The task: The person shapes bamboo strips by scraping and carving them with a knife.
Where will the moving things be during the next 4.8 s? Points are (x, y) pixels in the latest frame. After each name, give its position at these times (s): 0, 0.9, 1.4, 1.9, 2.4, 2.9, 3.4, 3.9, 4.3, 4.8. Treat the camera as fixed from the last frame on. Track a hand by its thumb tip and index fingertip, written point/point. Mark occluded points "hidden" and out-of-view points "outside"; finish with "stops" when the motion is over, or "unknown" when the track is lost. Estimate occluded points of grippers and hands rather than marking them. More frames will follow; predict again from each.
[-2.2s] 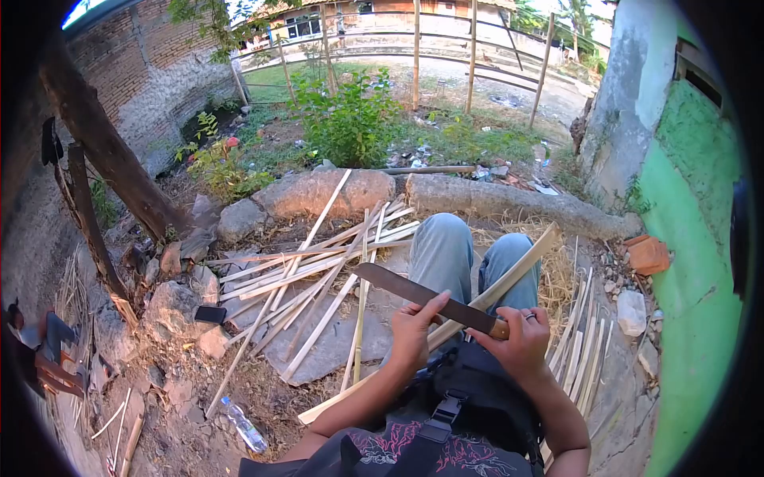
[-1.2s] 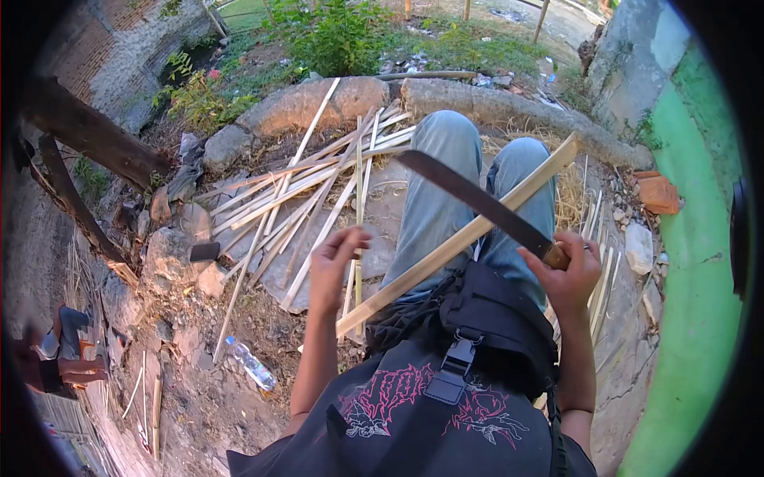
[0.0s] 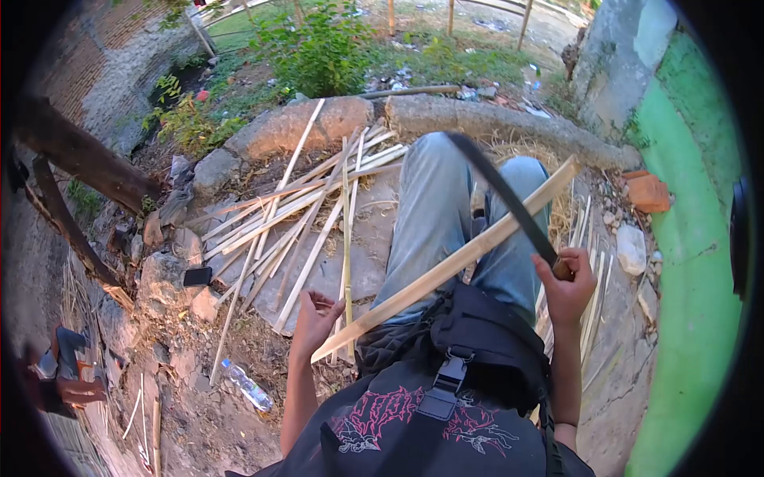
machete with wooden handle: (513, 203) (566, 209) (610, 175) (582, 151) (628, 170) (608, 193) (601, 188) (614, 174) (559, 238) (463, 225)
wide flat bamboo strip: (454, 265) (463, 208) (448, 112) (372, 81) (373, 159) (384, 184) (419, 203) (486, 169) (511, 193) (515, 194)
left hand: (339, 299)/(331, 303) (360, 287)/(354, 292) (396, 193)/(385, 189) (467, 137)/(450, 132) (454, 168)/(441, 171) (483, 223)/(474, 223) (378, 217)/(351, 211) (425, 248)/(417, 255) (473, 250)/(472, 254) (476, 248)/(467, 258)
right hand: (540, 258)/(563, 258) (541, 265)/(544, 280) (542, 209)/(558, 220) (517, 221)/(541, 223) (562, 212)/(579, 221) (569, 203)/(578, 217) (565, 198)/(575, 209) (588, 208)/(586, 224) (544, 251)/(557, 225) (506, 262)/(497, 240)

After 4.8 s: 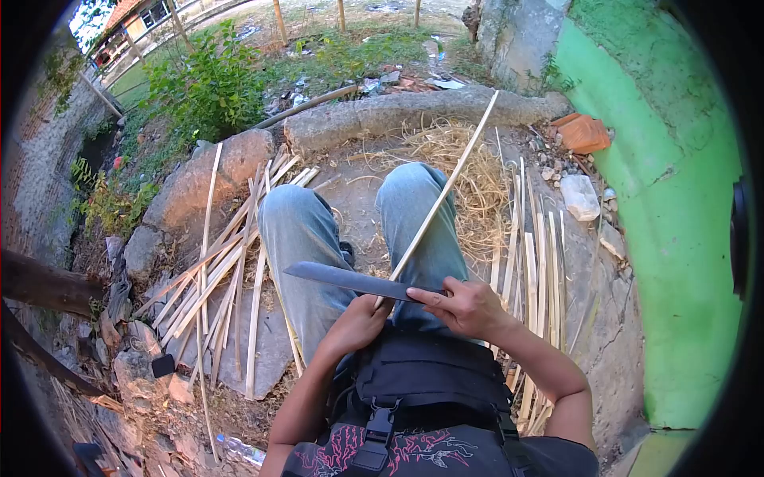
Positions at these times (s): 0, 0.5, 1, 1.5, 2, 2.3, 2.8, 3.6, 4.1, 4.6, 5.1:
machete with wooden handle: (368, 285) (480, 165) (520, 153) (392, 259) (546, 175) (384, 259) (561, 173) (415, 209) (521, 226) (499, 289) (455, 246)
wide flat bamboo strip: (412, 248) (412, 258) (404, 273) (414, 261) (409, 264) (408, 265) (400, 267) (401, 259) stops
left hand: (393, 298)/(389, 305) (389, 302)/(378, 304) (384, 306)/(367, 304) (394, 292)/(377, 302) (387, 289)/(370, 300) (391, 294)/(380, 301) (381, 291)/(370, 301) (390, 287)/(375, 300) (383, 296)/(372, 299) (293, 357)/(289, 362) (318, 370)/(300, 374)
right hand: (429, 308)/(410, 292) (497, 200)/(495, 175) (525, 180)/(527, 173) (450, 289)/(439, 267) (545, 185)/(547, 175) (440, 295)/(429, 273) (559, 184)/(559, 183) (465, 242)/(462, 230) (522, 256)/(524, 256) (489, 314)/(490, 326) (477, 298)/(496, 300)

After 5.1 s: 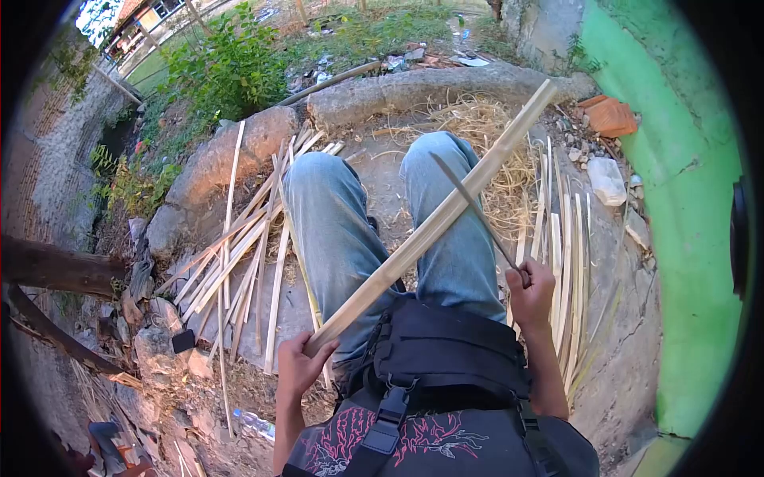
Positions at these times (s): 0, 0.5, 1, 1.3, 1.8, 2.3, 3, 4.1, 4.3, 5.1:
machete with wooden handle: (481, 218) (438, 235) (578, 128) (431, 235) (437, 218) (495, 138) (455, 181) (435, 165) (417, 198) (425, 165)
wide flat bamboo strip: (430, 231) (463, 222) (464, 221) (463, 224) (463, 216) (459, 216) (446, 216) (448, 190) stops
left hand: (336, 343)/(318, 347) (364, 311)/(351, 321) (364, 310)/(350, 321) (369, 309)/(361, 322) (416, 251)/(411, 264) (417, 252)/(414, 266) (403, 271)/(401, 287) (438, 226)/(441, 234) stops
right hand: (502, 273)/(521, 276) (476, 259)/(508, 256) (582, 161)/(576, 195) (471, 270)/(504, 273) (472, 240)/(504, 242) (505, 191)/(518, 217) (484, 222)/(505, 245) (466, 200)/(496, 217) (461, 218)/(493, 226) (470, 180)/(499, 193)

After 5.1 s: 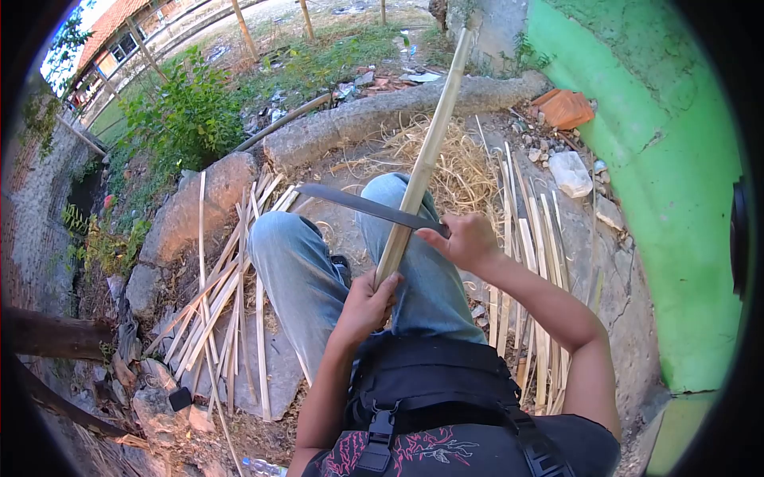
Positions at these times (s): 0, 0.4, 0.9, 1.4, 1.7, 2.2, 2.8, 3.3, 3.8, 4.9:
machete with wooden handle: (380, 211) (423, 132) (413, 136) (430, 127) (442, 138) (415, 138) (424, 163) (382, 254) (405, 218) (454, 113)
wide flat bamboo strip: (406, 217) (405, 227) (406, 219) (410, 208) (411, 204) (418, 187) (387, 182) (398, 214) (407, 215) (405, 211)
left hand: (396, 273)/(401, 281) (399, 270)/(402, 277) (401, 272)/(403, 279) (394, 274)/(398, 282) (389, 278)/(394, 287) (389, 274)/(394, 280) (308, 325)/(324, 340) (359, 300)/(367, 323) (374, 298)/(384, 325) (354, 304)/(362, 331)
right hand: (425, 221)/(459, 225) (445, 165)/(474, 186) (443, 172)/(470, 193) (444, 163)/(472, 180) (455, 156)/(475, 183) (450, 165)/(477, 180) (464, 197)/(492, 215) (423, 277)/(459, 271) (442, 255)/(471, 262) (473, 153)/(493, 186)

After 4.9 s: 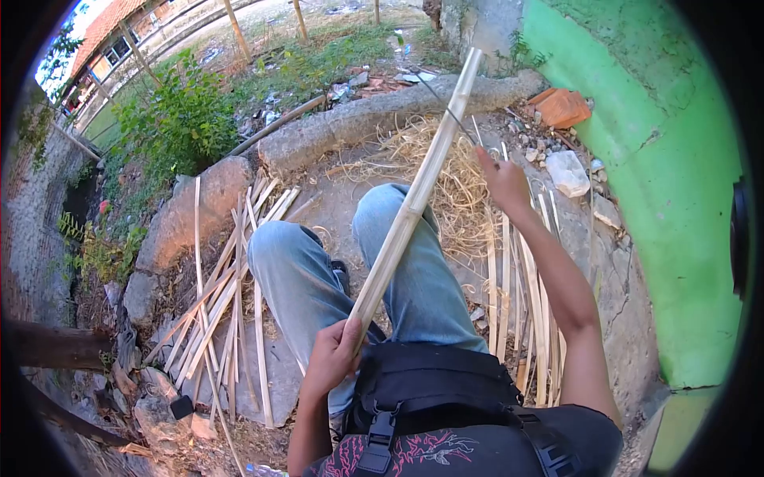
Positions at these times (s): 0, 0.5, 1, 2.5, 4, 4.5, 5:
machete with wooden handle: (454, 118) (494, 171) (409, 168) (425, 223) (433, 154) (440, 126) (421, 159)
wide flat bamboo strip: (406, 222) (429, 188) (340, 183) (408, 260) (411, 238) stops
left hand: (356, 318)/(365, 343) (413, 304)/(424, 312) (438, 330)/(428, 322) (400, 281)/(400, 309) (403, 272)/(408, 285) (402, 265)/(406, 280) (400, 269)/(399, 277)
right hand: (474, 160)/(494, 193) (443, 264)/(438, 257) (415, 312)/(423, 290) (467, 259)/(477, 264) (465, 214)/(472, 217) (477, 170)/(485, 174) (461, 197)/(467, 198)

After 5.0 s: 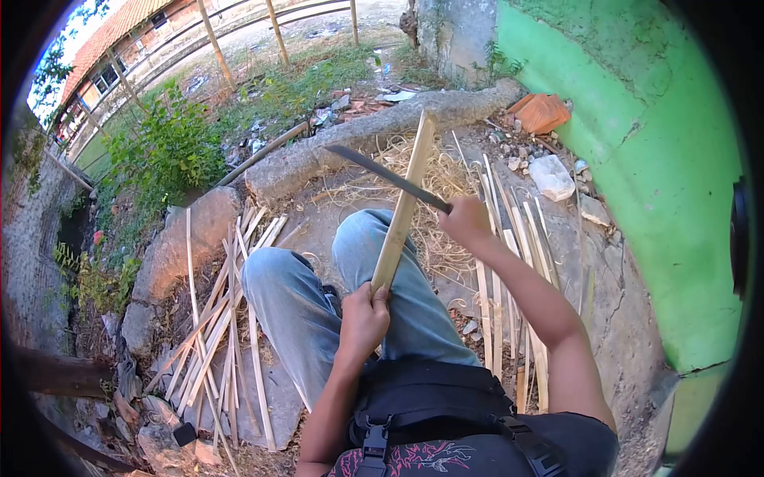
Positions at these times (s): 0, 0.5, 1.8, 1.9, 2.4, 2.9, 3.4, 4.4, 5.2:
machete with wooden handle: (396, 181) (381, 219) (391, 175) (388, 179) (376, 217) (395, 134) (395, 203) (410, 146) (386, 155)
left hand: (381, 290)/(382, 297) (380, 289)/(378, 297) (377, 291)/(377, 298) (376, 289)/(377, 298) (376, 295)/(376, 307) (375, 291)/(377, 299) (380, 293)/(381, 302) (375, 286)/(378, 302) (371, 293)/(374, 311)
right hand: (438, 215)/(445, 215) (430, 230)/(438, 230) (436, 207)/(445, 207) (425, 225)/(433, 224) (434, 224)/(441, 224) (433, 181)/(443, 183) (440, 221)/(444, 218) (447, 188)/(455, 192) (434, 185)/(440, 185)

